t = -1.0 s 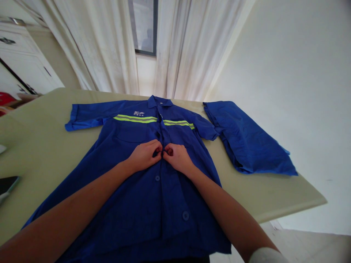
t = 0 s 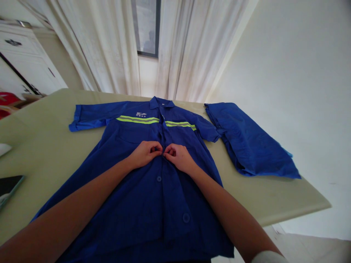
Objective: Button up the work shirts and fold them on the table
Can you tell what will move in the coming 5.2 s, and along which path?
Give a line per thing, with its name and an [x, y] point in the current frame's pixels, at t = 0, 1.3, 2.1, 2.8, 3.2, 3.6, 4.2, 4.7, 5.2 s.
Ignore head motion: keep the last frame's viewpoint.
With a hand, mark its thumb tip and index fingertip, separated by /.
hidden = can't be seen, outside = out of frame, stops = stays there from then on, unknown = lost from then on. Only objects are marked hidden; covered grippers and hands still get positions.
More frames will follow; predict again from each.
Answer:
blue work shirt with reflective stripe: [160, 167] [159, 167] [159, 167] [158, 165] [158, 165] [158, 164] [158, 163] [155, 152] [154, 148]
left hand: [161, 153]/[161, 154] [161, 153]/[156, 155] [160, 155]/[162, 151] [163, 155]/[161, 150] [162, 155]/[161, 151] [164, 153]/[158, 152] [163, 147]/[165, 145] [159, 132]/[161, 132] [147, 158]/[151, 160]
right hand: [164, 155]/[165, 155] [164, 157]/[163, 155] [163, 153]/[163, 153] [162, 149]/[163, 150] [161, 148]/[162, 151] [162, 147]/[162, 150] [162, 149]/[166, 150] [159, 160]/[162, 157] [153, 168]/[160, 163]

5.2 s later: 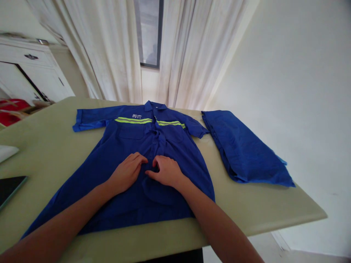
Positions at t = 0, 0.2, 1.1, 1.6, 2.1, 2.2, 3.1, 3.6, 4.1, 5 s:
left hand: [142, 162]/[146, 164] [141, 165]/[145, 166] [148, 175]/[150, 175] [147, 168]/[149, 169] [145, 170]/[148, 171] [145, 170]/[148, 170] [145, 169]/[147, 168] stops
right hand: [147, 172]/[154, 167] [153, 172]/[157, 171] [156, 170]/[157, 169] [155, 166]/[153, 164] [151, 171]/[151, 170] [151, 171]/[151, 171] [150, 169]/[148, 168] [155, 165]/[150, 167] [149, 171]/[148, 167] [149, 172]/[150, 170]

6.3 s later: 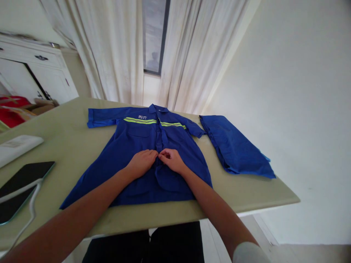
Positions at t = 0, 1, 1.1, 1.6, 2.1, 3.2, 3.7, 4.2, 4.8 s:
blue work shirt with reflective stripe: [154, 146] [154, 153] [152, 153] [152, 155] [150, 156] stops
left hand: [153, 157]/[156, 158] [149, 184]/[151, 184] [145, 186]/[148, 183] [155, 179]/[159, 177] [154, 178]/[153, 177] [152, 184]/[157, 183] [152, 184]/[157, 181] [153, 183]/[158, 178] [154, 181]/[157, 179]
right hand: [158, 155]/[160, 157] [169, 174]/[165, 174] [173, 174]/[168, 174] [161, 181]/[160, 169] [166, 179]/[161, 171] [164, 179]/[157, 175] [162, 179]/[155, 179] [162, 181]/[158, 178] [159, 181]/[158, 182]

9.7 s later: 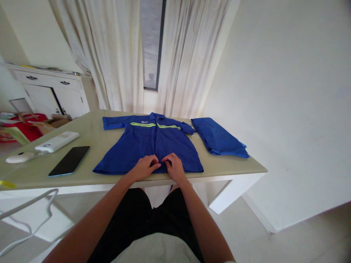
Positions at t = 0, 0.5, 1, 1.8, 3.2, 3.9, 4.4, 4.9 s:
blue work shirt with reflective stripe: [153, 142] [152, 145] [152, 145] [150, 163] [156, 157] [156, 158] [156, 156] [154, 153]
left hand: [158, 162]/[157, 164] [156, 159]/[155, 161] [153, 169]/[152, 173] [161, 142]/[156, 137] [138, 129]/[135, 126] [115, 125]/[109, 125] [144, 120]/[139, 118] [158, 118]/[157, 118]
right hand: [167, 164]/[161, 164] [160, 170]/[158, 167] [160, 176]/[156, 174] [157, 214]/[154, 213] [182, 136]/[186, 133] stops

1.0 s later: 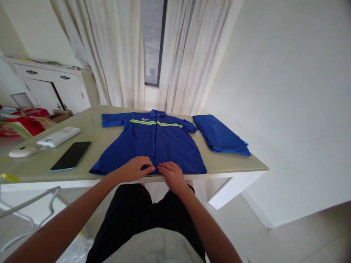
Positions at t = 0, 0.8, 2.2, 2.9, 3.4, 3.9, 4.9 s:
blue work shirt with reflective stripe: [153, 141] [151, 159] [157, 153] [157, 153] [157, 151] [155, 149] [159, 150]
left hand: [154, 165]/[153, 168] [162, 138]/[158, 133] [139, 125]/[136, 122] [116, 120]/[110, 120] [145, 115]/[141, 113] [160, 113]/[158, 113] [152, 118]/[155, 117]
right hand: [160, 171]/[156, 169] [158, 208]/[154, 207] [184, 132]/[187, 129] stops

